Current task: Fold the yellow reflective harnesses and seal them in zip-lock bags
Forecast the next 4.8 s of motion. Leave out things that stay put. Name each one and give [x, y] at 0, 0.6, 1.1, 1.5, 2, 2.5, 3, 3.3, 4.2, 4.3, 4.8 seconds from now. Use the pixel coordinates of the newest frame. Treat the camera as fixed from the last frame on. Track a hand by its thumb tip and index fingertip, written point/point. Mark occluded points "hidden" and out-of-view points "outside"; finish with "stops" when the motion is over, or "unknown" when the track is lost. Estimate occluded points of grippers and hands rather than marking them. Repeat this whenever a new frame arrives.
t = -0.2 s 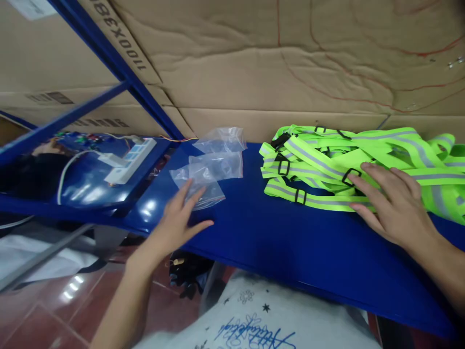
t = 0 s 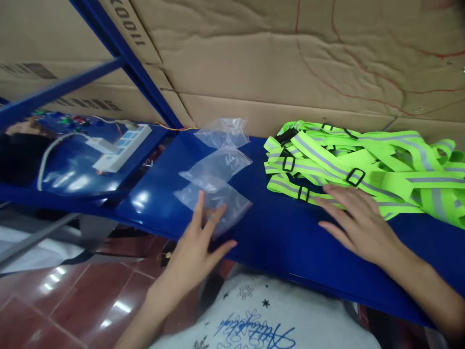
clear zip-lock bag: [214, 206] [274, 234] [262, 220] [264, 220] stops
clear zip-lock bag: [217, 167] [217, 167] [217, 167] [217, 167] [221, 175] [263, 219] [267, 222] [267, 223] [262, 213] [258, 214] [262, 213]
left hand: [230, 238]/[226, 208] [249, 243]/[256, 212] [275, 238]/[277, 203] [266, 229]/[271, 200] [236, 214]/[244, 195] [232, 232]/[246, 222] [237, 232]/[261, 225] [236, 232]/[262, 225] [255, 228]/[266, 206] [263, 227]/[274, 204] unknown
right hand: [321, 221]/[314, 201] [315, 257]/[295, 250] [278, 260]/[272, 225] [292, 256]/[279, 231] [293, 257]/[281, 230] [303, 244]/[292, 216] [316, 223]/[314, 212] [302, 240]/[306, 222] [287, 266]/[278, 234] [281, 265]/[276, 231] [285, 252]/[279, 231]

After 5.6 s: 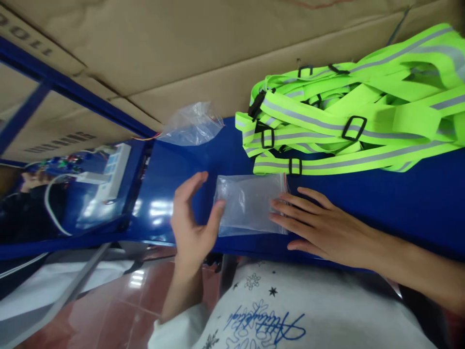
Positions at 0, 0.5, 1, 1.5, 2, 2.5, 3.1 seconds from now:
clear zip-lock bag: [192, 125] [199, 122] [269, 196] [246, 201] [249, 203] [244, 201] [267, 212]
left hand: [223, 199]/[201, 170] [189, 132]/[179, 117] [232, 212]/[249, 212] [224, 228]/[224, 210] [217, 184]/[218, 180] [201, 175]/[197, 175] [200, 198]/[195, 199]
right hand: [286, 243]/[269, 217] [293, 229]/[280, 211] [313, 224]/[293, 212] [281, 243]/[276, 223] [283, 241]/[280, 232] [288, 239]/[283, 239] [315, 195]/[296, 189]

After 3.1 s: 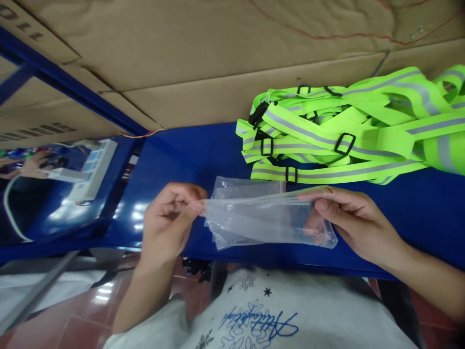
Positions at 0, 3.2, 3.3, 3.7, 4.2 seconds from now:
clear zip-lock bag: [267, 219] [237, 221] hidden hidden hidden
clear zip-lock bag: hidden [271, 157] [236, 220] [238, 222] [244, 229]
left hand: [201, 204]/[195, 204] [230, 210]/[229, 185] [226, 217]/[228, 195] [179, 192]/[193, 185] [216, 218]/[222, 198]
right hand: [313, 204]/[296, 198] [377, 176]/[360, 161] [312, 222]/[291, 218] [285, 211]/[276, 215] [277, 210]/[259, 210]

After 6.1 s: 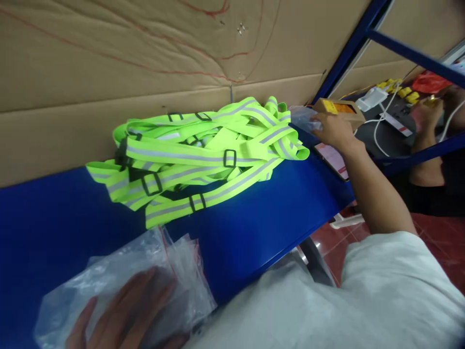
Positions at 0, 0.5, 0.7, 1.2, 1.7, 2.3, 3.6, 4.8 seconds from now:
clear zip-lock bag: [305, 119] [246, 32] [93, 227] [132, 280] [149, 218] hidden [80, 339] [103, 339]
right hand: [302, 127]/[306, 120] [259, 174]/[252, 159] [207, 230]/[205, 213] [212, 235]/[200, 202] [222, 200]/[225, 183] [203, 225]/[212, 218] [196, 269]/[204, 251] [186, 302]/[171, 258]

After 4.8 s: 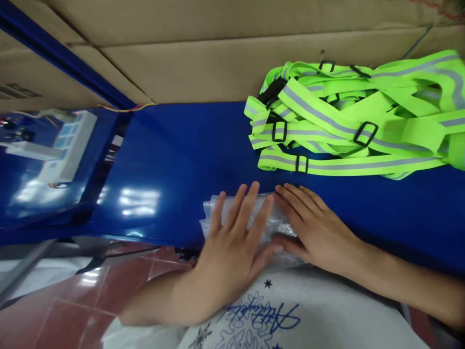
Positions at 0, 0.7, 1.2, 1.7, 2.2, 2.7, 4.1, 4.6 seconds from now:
clear zip-lock bag: [254, 225] [256, 226] [256, 229] [260, 231] [256, 222] [260, 225] [270, 236] [267, 238]
left hand: [269, 241]/[267, 201] [266, 235]/[268, 202] [240, 224]/[242, 196] [242, 225]/[244, 195] [246, 219]/[249, 191] [248, 222]/[248, 190] [252, 231]/[263, 200] [247, 227]/[241, 220]
right hand: [276, 238]/[273, 200] [255, 243]/[259, 198] [265, 238]/[261, 201] [294, 236]/[281, 207] [241, 239]/[240, 199] [281, 245]/[266, 209] [303, 230]/[292, 197] [300, 225]/[291, 190]

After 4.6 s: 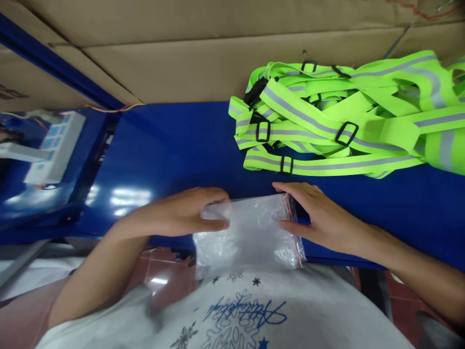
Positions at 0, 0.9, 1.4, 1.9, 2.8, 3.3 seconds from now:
clear zip-lock bag: [248, 235] [285, 183] [289, 185] [292, 197] [308, 163] [299, 160]
left hand: [229, 224]/[226, 217] [258, 214]/[212, 157] [259, 198]/[212, 111] [254, 192]/[251, 176] [250, 177]/[254, 181] [247, 179]/[238, 159]
right hand: [281, 223]/[274, 187] [308, 200]/[314, 159] [314, 202]/[348, 141] [323, 197]/[338, 187] [367, 150]/[369, 156] [371, 143]/[361, 157]

